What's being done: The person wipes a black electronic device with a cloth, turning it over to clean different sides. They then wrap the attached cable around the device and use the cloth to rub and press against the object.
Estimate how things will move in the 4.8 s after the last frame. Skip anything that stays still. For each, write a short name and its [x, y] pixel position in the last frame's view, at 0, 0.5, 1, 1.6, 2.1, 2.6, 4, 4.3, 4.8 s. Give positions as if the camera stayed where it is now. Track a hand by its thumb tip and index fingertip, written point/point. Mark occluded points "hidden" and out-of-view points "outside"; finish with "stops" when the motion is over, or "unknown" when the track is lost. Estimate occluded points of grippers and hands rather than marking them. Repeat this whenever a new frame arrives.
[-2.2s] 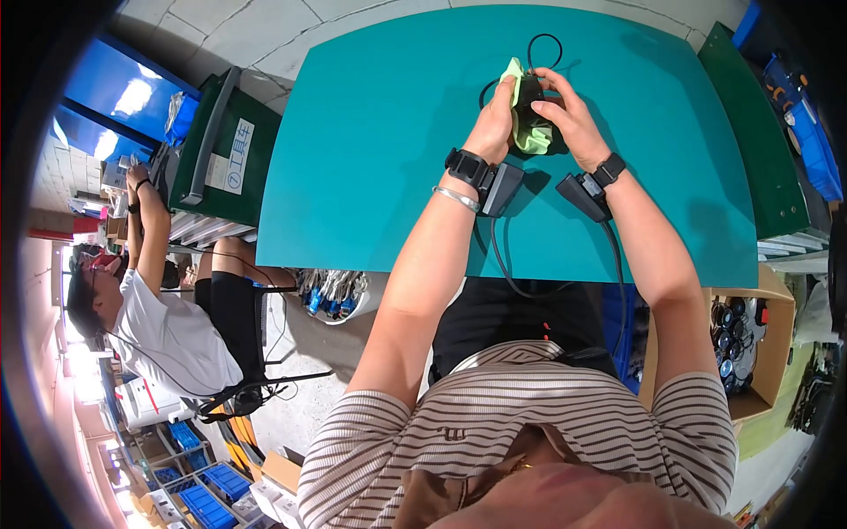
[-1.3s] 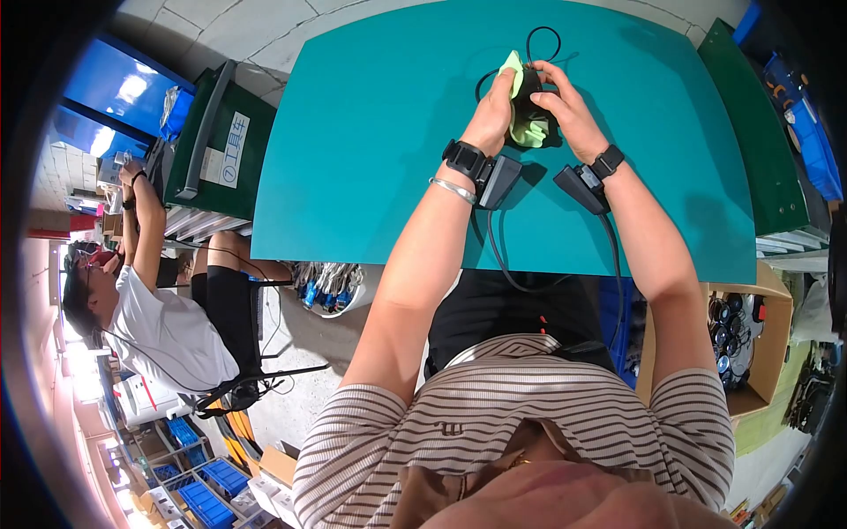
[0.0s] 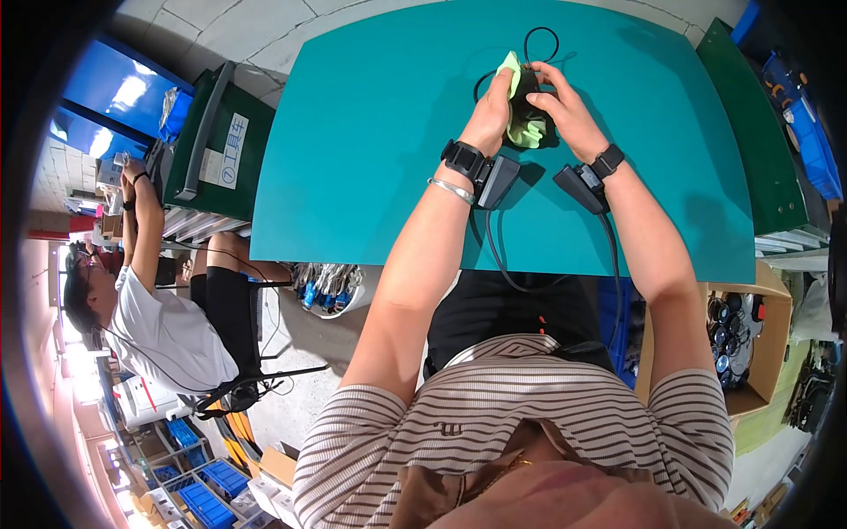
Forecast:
light green cloth: [519, 123] [520, 123] [519, 123] [519, 124] [519, 124] [520, 123] [519, 124] [517, 123] [517, 96]
right hand: [528, 96]/[528, 66] [528, 96]/[527, 67] [532, 94]/[526, 68] [534, 94]/[526, 68] [530, 96]/[527, 68] [530, 96]/[526, 67] [526, 99]/[527, 66] [529, 102]/[527, 70] [518, 110]/[527, 69]

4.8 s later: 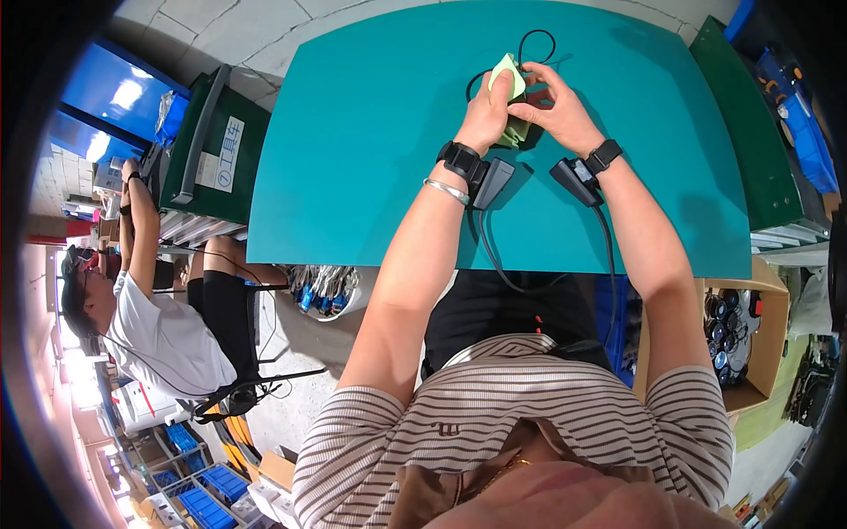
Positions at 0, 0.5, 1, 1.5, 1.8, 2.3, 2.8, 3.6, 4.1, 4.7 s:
round black device with cable: [521, 101] [516, 100] [513, 98] [514, 97] [514, 95] [536, 80] [517, 85] stops
light green cloth: [511, 95] [507, 127] [508, 122] [507, 122] [509, 122] [524, 110] [512, 110] [506, 118] [511, 102] [510, 120]
left hand: [502, 73]/[512, 73] [497, 69]/[529, 81] [492, 68]/[518, 82] [492, 73]/[515, 77] [490, 66]/[521, 74] [513, 75]/[504, 57] [497, 67]/[504, 62] [483, 64]/[507, 68] [504, 67]/[501, 68] [491, 66]/[504, 70]
right hand: [511, 109]/[520, 69] [514, 117]/[518, 68] [517, 97]/[520, 63] [513, 108]/[518, 64] [514, 100]/[516, 68] [552, 62]/[542, 64] [517, 96]/[517, 59] [510, 106]/[512, 63] [521, 84]/[516, 68] [518, 91]/[516, 74]

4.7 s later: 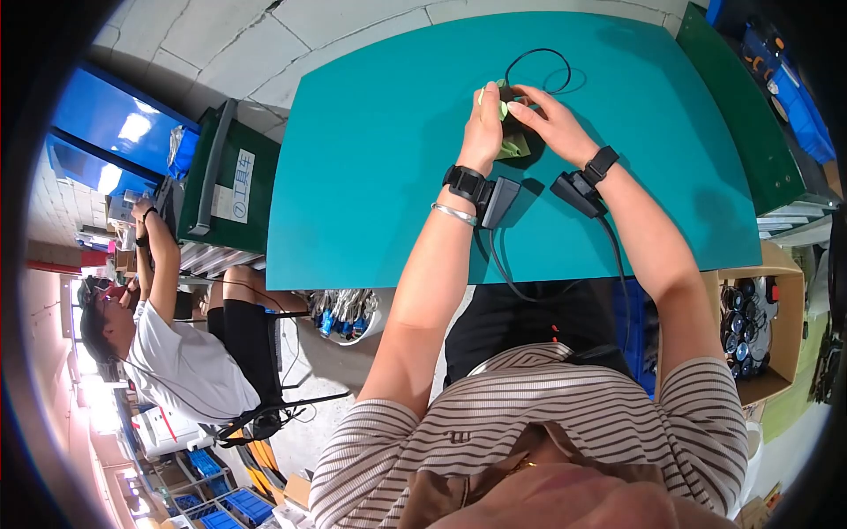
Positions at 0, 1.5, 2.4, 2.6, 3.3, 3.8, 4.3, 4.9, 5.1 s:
round black device with cable: [512, 107] [508, 105] [515, 103] [520, 103] [510, 106] [515, 106] [529, 101] [522, 105] [531, 111]
light green cloth: [510, 136] [509, 133] [507, 112] [498, 94] [512, 135] [514, 137] [512, 97] [513, 112] [508, 100]
left hand: [485, 85]/[498, 88] [485, 81]/[497, 81] [500, 84]/[499, 81] [511, 88]/[501, 80] [485, 80]/[503, 86] [492, 83]/[506, 89] [525, 93]/[513, 86] [508, 87]/[503, 87] [519, 90]/[510, 86]
right hand: [513, 107]/[511, 91] [510, 109]/[515, 94] [517, 98]/[514, 95] [524, 92]/[514, 99] [514, 102]/[520, 78] [517, 102]/[519, 83] [531, 90]/[526, 79] [525, 93]/[519, 89] [532, 83]/[516, 96]

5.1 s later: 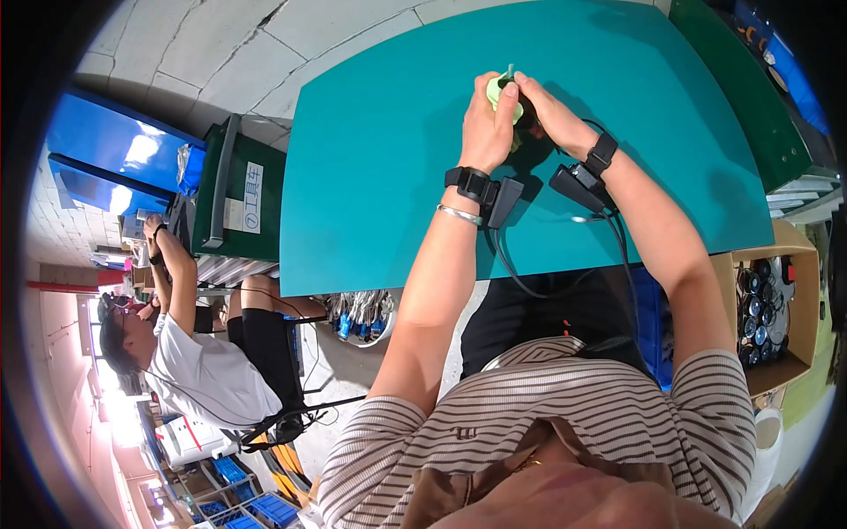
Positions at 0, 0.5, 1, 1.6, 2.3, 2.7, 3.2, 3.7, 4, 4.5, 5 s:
round black device with cable: [523, 103] [498, 101] [483, 99] [499, 101] [510, 103] [504, 102] [509, 107] [511, 110] [468, 100] [463, 99] [433, 102]
light green cloth: [499, 94] [497, 129] [492, 131] [503, 139] [508, 132] [506, 136] [506, 138] [507, 139] [481, 126] [477, 125] [457, 116]
left hand: [507, 83]/[500, 80] [477, 78]/[488, 81] [450, 82]/[486, 81] [475, 78]/[496, 78] [488, 83]/[495, 88] [480, 81]/[503, 88] [491, 84]/[502, 84] [498, 87]/[507, 90] [436, 82]/[460, 88] [434, 83]/[450, 81] [396, 98]/[435, 93]
right hand: [520, 75]/[509, 89] [528, 72]/[511, 97] [509, 113]/[501, 75] [503, 125]/[498, 79] [508, 93]/[511, 92] [503, 105]/[508, 84] [506, 104]/[511, 88] [510, 95]/[514, 104] [505, 129]/[508, 142] [510, 132]/[506, 139] [559, 71]/[543, 62]

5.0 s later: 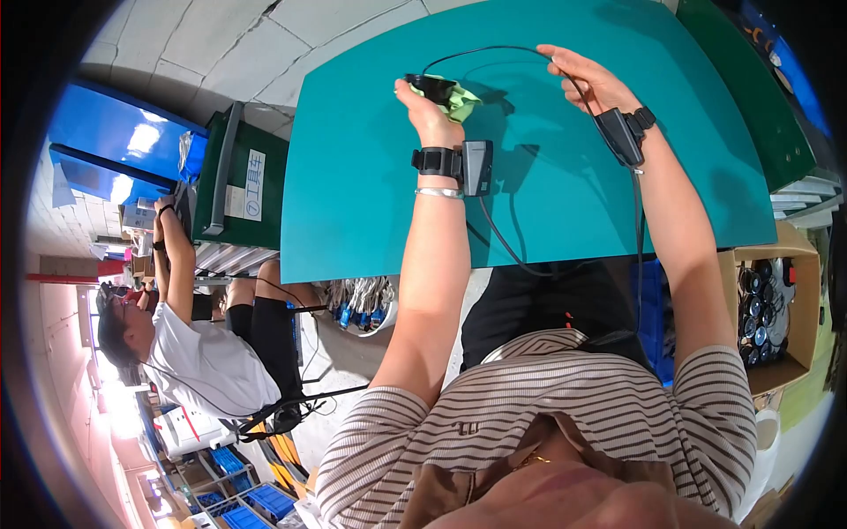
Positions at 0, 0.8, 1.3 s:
round black device with cable: [433, 89] [389, 103] [485, 86]
light green cloth: [457, 102] [417, 107] [492, 120]
left hand: [395, 84]/[435, 79] [355, 113]/[378, 93] [453, 64]/[490, 76]
right hand: [558, 58]/[543, 50] [533, 76]/[514, 61] [517, 87]/[510, 56]

